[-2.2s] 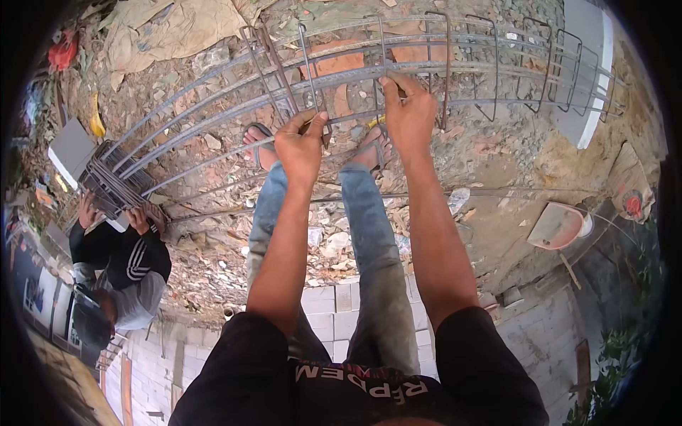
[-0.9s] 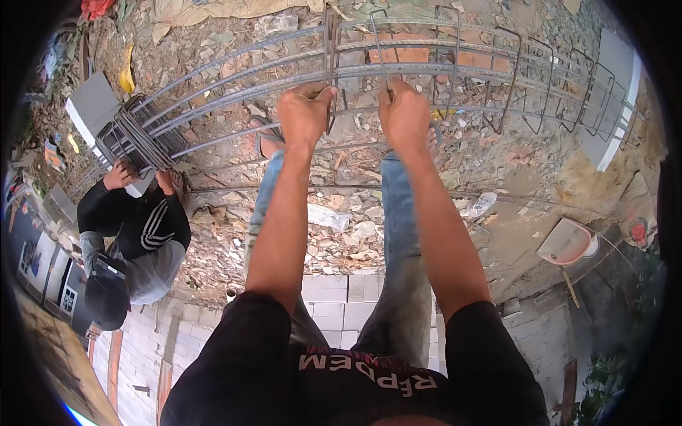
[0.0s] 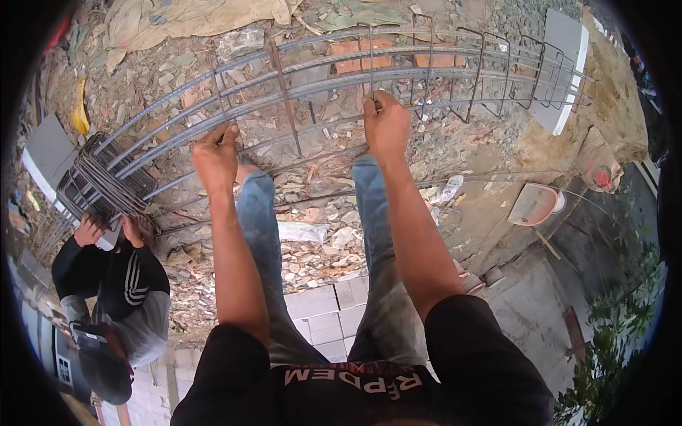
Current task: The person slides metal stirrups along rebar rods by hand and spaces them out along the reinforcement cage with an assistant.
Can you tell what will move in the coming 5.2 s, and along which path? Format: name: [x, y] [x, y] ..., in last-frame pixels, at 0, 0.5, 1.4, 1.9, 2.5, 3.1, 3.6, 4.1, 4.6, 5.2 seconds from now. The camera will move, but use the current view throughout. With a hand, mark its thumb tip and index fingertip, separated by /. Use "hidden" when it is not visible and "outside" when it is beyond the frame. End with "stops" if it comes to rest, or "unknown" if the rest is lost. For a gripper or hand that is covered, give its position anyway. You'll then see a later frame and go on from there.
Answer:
rusty rectangular steel stirrup: [285, 96] [283, 96] [375, 60] [389, 64] [405, 67] [378, 87] [368, 67] [368, 65] [374, 67] [372, 93]
grey rectangular steel stirrup: hidden hidden hidden hidden [384, 65] [357, 89] [288, 79] [291, 100] stops
thin rectangular steel stirrup: [220, 94] [217, 93] [215, 106] [215, 106] [215, 106] [215, 106] [215, 106] [227, 88] [238, 102] [226, 105]
grey rectangular steel stirrup: [372, 66] [356, 58] [356, 58] [356, 58] hidden hidden hidden hidden hidden hidden
left hand: [232, 127]/[228, 126] [236, 129]/[233, 126] [364, 98]/[359, 84] [391, 90]/[390, 92] [389, 90]/[388, 89] [360, 79]/[361, 78] [296, 101]/[295, 99] [249, 120]/[244, 122] [236, 148]/[231, 148] [244, 142]/[239, 140]
right hand: [368, 103]/[374, 100] [303, 119]/[318, 110] [380, 89]/[384, 90] [396, 102]/[397, 103] [396, 106]/[400, 106] [383, 142]/[386, 140] [371, 97]/[378, 93] [365, 102]/[385, 91] [374, 90]/[382, 91] [326, 132]/[337, 121]

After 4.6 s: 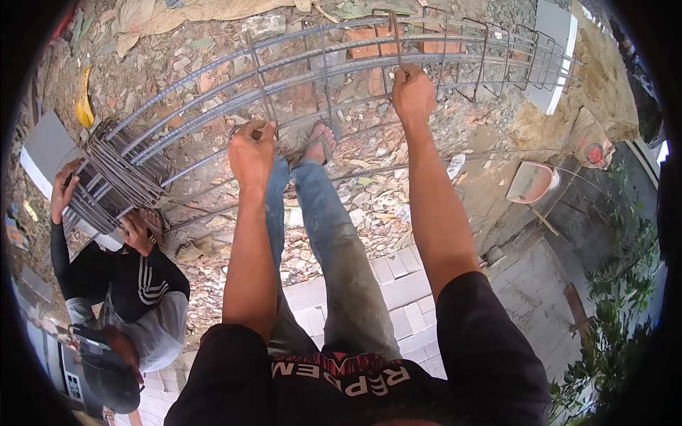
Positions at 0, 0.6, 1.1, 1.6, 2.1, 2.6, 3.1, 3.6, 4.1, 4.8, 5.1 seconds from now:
rusty rectangular steel stirrup: [397, 51] [397, 74] [393, 65] [386, 70] [378, 66] stops
grey rectangular steel stirrup: [326, 80] [326, 80] [326, 80] [326, 80] [305, 82] [308, 71] [278, 83] hidden hidden hidden hidden
thin rectangular steel stirrup: [262, 83] [251, 88] [244, 81] [236, 90] [213, 103] [226, 100] [235, 102] [244, 104] [226, 95] [252, 88] [255, 91]
brown rectangular steel stirrup: hidden hidden hidden hidden hidden hidden hidden [126, 160] [131, 155] [193, 126] [171, 143]
left hand: [271, 123]/[263, 125] [276, 119]/[269, 118] [273, 119]/[266, 117] [257, 123]/[253, 123] [226, 135]/[222, 133] [235, 129]/[233, 127] [165, 164]/[160, 166] [147, 182]/[140, 187] [165, 173]/[160, 174] [206, 150]/[206, 144] [186, 166]/[185, 160]
right hand: [398, 71]/[404, 73] [357, 109]/[365, 99] [393, 92]/[397, 89] [380, 91]/[389, 82] [308, 107]/[313, 101] [307, 107]/[313, 105] [274, 116]/[286, 105] [222, 134]/[234, 129] [237, 129]/[243, 126] [258, 119]/[264, 117] [261, 119]/[267, 119]

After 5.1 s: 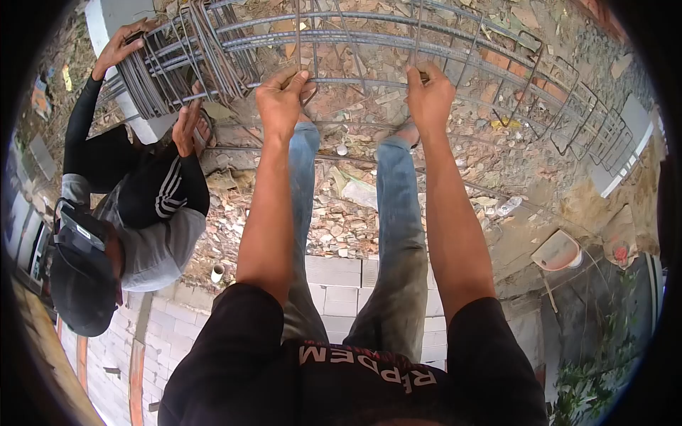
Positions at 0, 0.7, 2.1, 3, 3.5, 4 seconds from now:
thin rectangular steel stirrup: [417, 43] [463, 73] [463, 73] hidden hidden hidden
brown rectangular steel stirrup: [298, 43] [304, 29] [253, 32] [249, 42] hidden hidden
left hand: [305, 73]/[302, 69] [302, 69]/[299, 63] [259, 67]/[256, 66] [249, 74]/[246, 71] [230, 76]/[229, 74] [228, 74]/[226, 73]
right hand: [410, 70]/[413, 74] [383, 72]/[388, 73] [319, 72]/[330, 69] [290, 76]/[294, 79] [285, 65]/[291, 62] [256, 49]/[268, 50]

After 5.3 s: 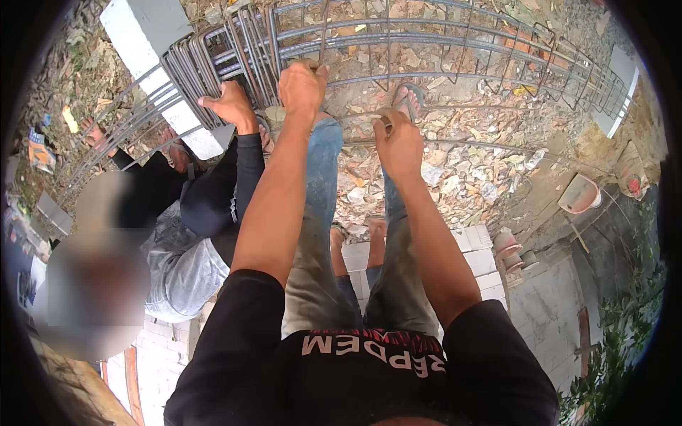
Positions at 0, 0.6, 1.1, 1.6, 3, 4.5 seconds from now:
bunch of steel stirrups: [254, 55] [254, 55] [254, 55] [249, 59] [184, 107] [133, 149]
left hand: [323, 70]/[313, 69] [326, 62]/[323, 62] [293, 72]/[277, 79] [289, 80]/[240, 91] [180, 133]/[164, 148] [179, 130]/[164, 134]
right hand: [375, 123]/[382, 116] [404, 206]/[406, 199] [420, 203]/[422, 192] [424, 201]/[428, 191] [233, 77]/[253, 77] [223, 119]/[235, 122]

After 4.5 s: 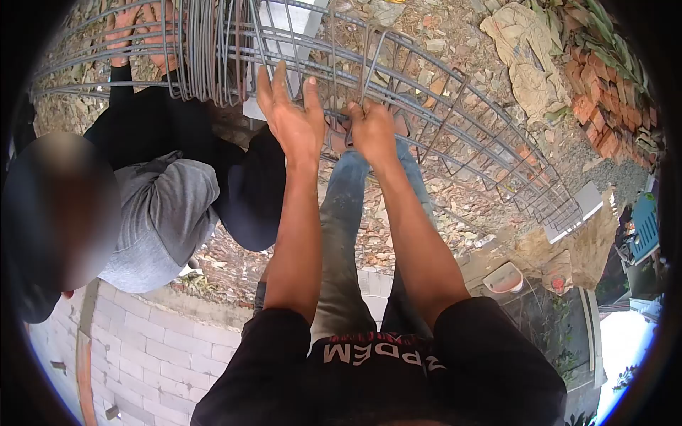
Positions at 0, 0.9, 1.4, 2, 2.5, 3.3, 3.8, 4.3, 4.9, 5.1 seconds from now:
grey rectangular steel stirrup: [370, 72] [355, 70] [374, 79] [390, 76] [390, 76] [390, 76] [366, 66] [359, 61] [339, 55] [352, 58]
left hand: [315, 80]/[283, 66] [309, 122]/[287, 129] [327, 69]/[317, 63] [265, 40]/[219, 18] [205, 89]/[252, 88] [352, 133]/[351, 131] [347, 95]/[342, 91] [345, 95]/[340, 93] stops
right hand: [351, 104]/[354, 114] [330, 97]/[334, 114] [374, 105]/[372, 118] [397, 116]/[403, 115] outside [409, 111]/[403, 112] [379, 100]/[380, 101] [370, 83]/[375, 88] [382, 100]/[385, 103] [381, 103]/[383, 105]

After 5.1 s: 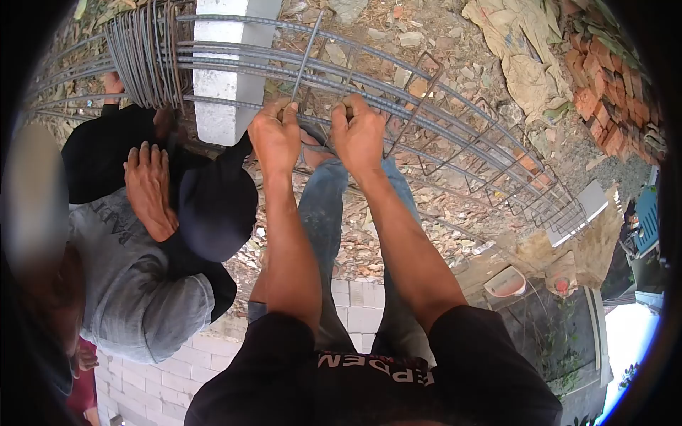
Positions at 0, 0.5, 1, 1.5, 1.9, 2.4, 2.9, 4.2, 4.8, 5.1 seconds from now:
grey rectangular steel stirrup: [306, 59] [273, 63] [273, 63] [273, 63] [273, 63] hidden hidden hidden hidden hidden
left hand: [290, 104]/[284, 101] [295, 111]/[300, 122] [305, 112]/[311, 131] [320, 182]/[305, 179] [355, 300]/[334, 275] [342, 310]/[334, 275] [302, 296]/[304, 266] [316, 312]/[316, 298] [304, 329]/[295, 314] [233, 305]/[222, 290]
right hand: [336, 108]/[341, 111] [379, 56]/[389, 41] [378, 37]/[387, 30] [411, 164]/[425, 133] [389, 324]/[399, 292] [368, 321]/[377, 288] [332, 330]/[344, 300] [329, 330]/[336, 315] [315, 330]/[321, 317] [294, 327]/[301, 314]

